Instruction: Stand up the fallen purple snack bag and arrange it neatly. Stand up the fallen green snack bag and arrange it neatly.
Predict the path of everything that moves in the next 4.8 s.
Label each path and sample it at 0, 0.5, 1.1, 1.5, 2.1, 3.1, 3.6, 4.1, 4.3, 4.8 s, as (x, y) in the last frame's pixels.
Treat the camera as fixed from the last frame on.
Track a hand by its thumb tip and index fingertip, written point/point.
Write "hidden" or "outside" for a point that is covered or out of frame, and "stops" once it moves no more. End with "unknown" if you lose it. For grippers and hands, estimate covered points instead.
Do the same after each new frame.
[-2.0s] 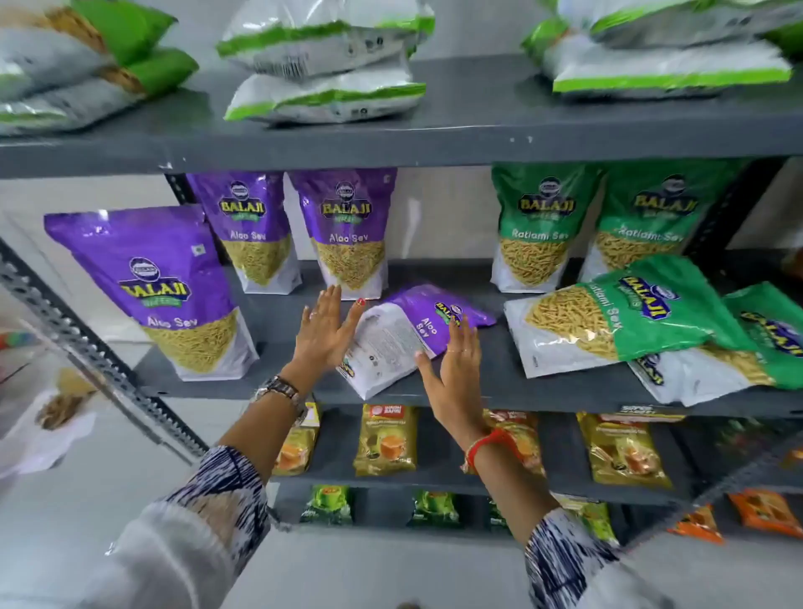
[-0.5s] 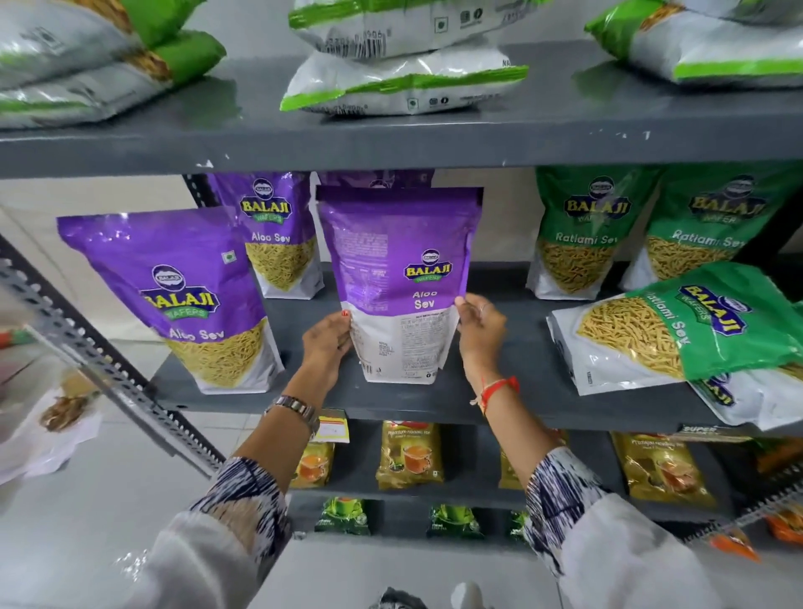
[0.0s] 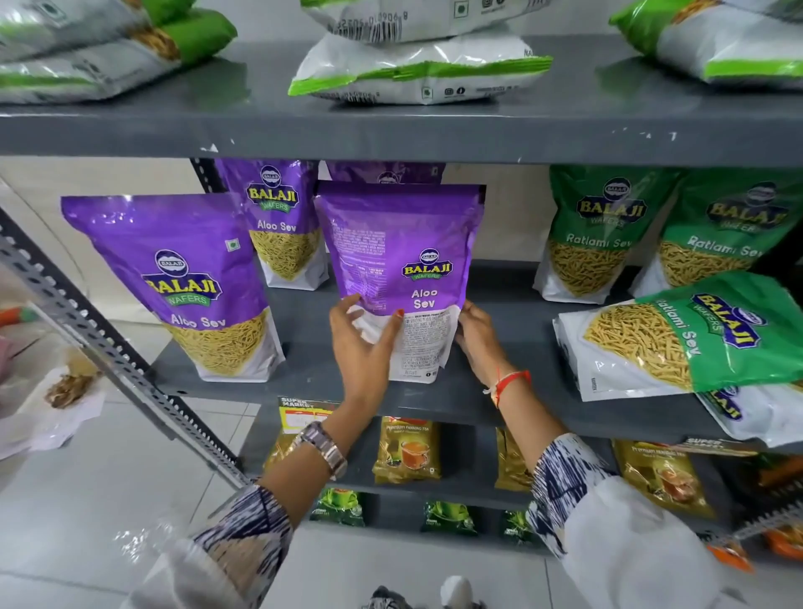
purple Balaji Aloo Sev bag: (401, 279) (397, 281) (384, 290) (395, 299) (456, 374) (350, 302) (355, 314) stops
green Balaji Ratlami Sev bag: (684, 335) (684, 335) (684, 335) (684, 335) (684, 335) (684, 335) (684, 335) (664, 340) (665, 343) (691, 369)
left hand: (401, 313)/(365, 295) (406, 324)/(391, 287) (340, 308)/(353, 300) (335, 313)/(335, 341) (340, 382)/(360, 421) (292, 314)/(307, 317) (451, 341)/(428, 319) (648, 304)/(649, 309) (640, 308)/(642, 309) (604, 346)/(607, 349)
right hand: (448, 302)/(433, 297) (418, 336)/(426, 319) (431, 305)/(426, 307) (455, 329)/(445, 326) (555, 402)/(540, 403) (411, 322)/(401, 323) (574, 344)/(581, 335) (671, 374)/(683, 391) (690, 385)/(691, 393) (775, 411)/(792, 421)

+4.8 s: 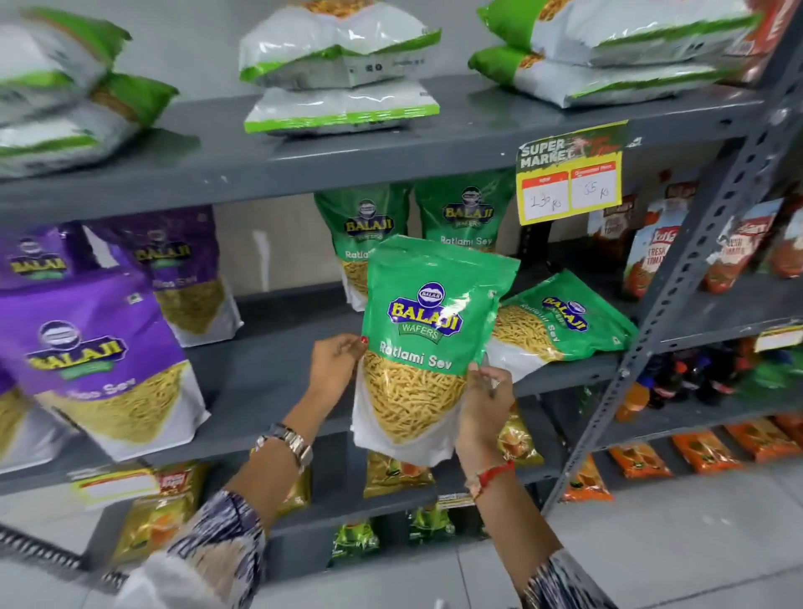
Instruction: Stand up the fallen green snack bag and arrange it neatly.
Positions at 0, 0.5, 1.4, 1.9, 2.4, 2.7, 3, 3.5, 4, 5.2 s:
green Balaji Ratlami Sev bag: (420, 348) (378, 360) (382, 299) (373, 297) stops
green Balaji Ratlami Sev bag: (552, 326) (552, 326) (552, 326) (552, 326) (534, 334) (534, 333) (529, 331) (523, 376) (498, 379) (509, 294)
left hand: (362, 344)/(368, 346) (286, 377)/(292, 377) (332, 321)/(331, 316) (406, 319)/(406, 311) (502, 295)/(491, 306) (509, 307)/(501, 309) (487, 310)/(489, 315) (452, 377)/(461, 381) (408, 401)/(418, 417) (470, 312)/(465, 302)
right hand: (473, 366)/(475, 371) (465, 371)/(465, 380) (432, 306)/(431, 301) (537, 334)/(548, 328) (556, 349)/(553, 355) (553, 356)/(544, 365) (567, 353)/(569, 361) (592, 398)/(574, 399) (586, 418)/(567, 415) (566, 283)/(545, 282)

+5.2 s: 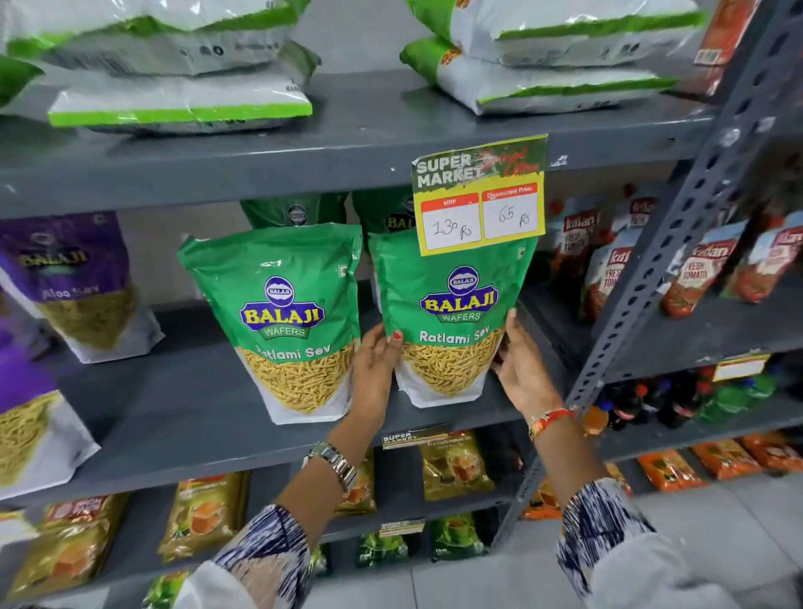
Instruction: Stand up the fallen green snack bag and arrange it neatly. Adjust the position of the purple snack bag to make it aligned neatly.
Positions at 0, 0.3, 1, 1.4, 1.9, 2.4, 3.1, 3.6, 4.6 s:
purple Balaji Aloo Sev bag: (28, 408) (28, 408) (28, 408) (28, 408) (28, 408) (28, 408) (28, 408) outside outside
green Balaji Ratlami Sev bag: (286, 323) (286, 323) (286, 323) (286, 323) (296, 332) (302, 328) (329, 331) stops
left hand: (398, 338)/(396, 326) (407, 351)/(407, 336) (355, 407)/(373, 413) (222, 348)/(222, 348) (258, 359)/(265, 349) (249, 358)/(249, 348) outside outside outside
right hand: (505, 310)/(485, 307) (498, 320)/(470, 315) (466, 389)/(471, 387) (324, 369)/(358, 351) (333, 351)/(359, 343) (346, 355)/(362, 348) (63, 429)/(97, 404) (4, 414)/(48, 389) outside

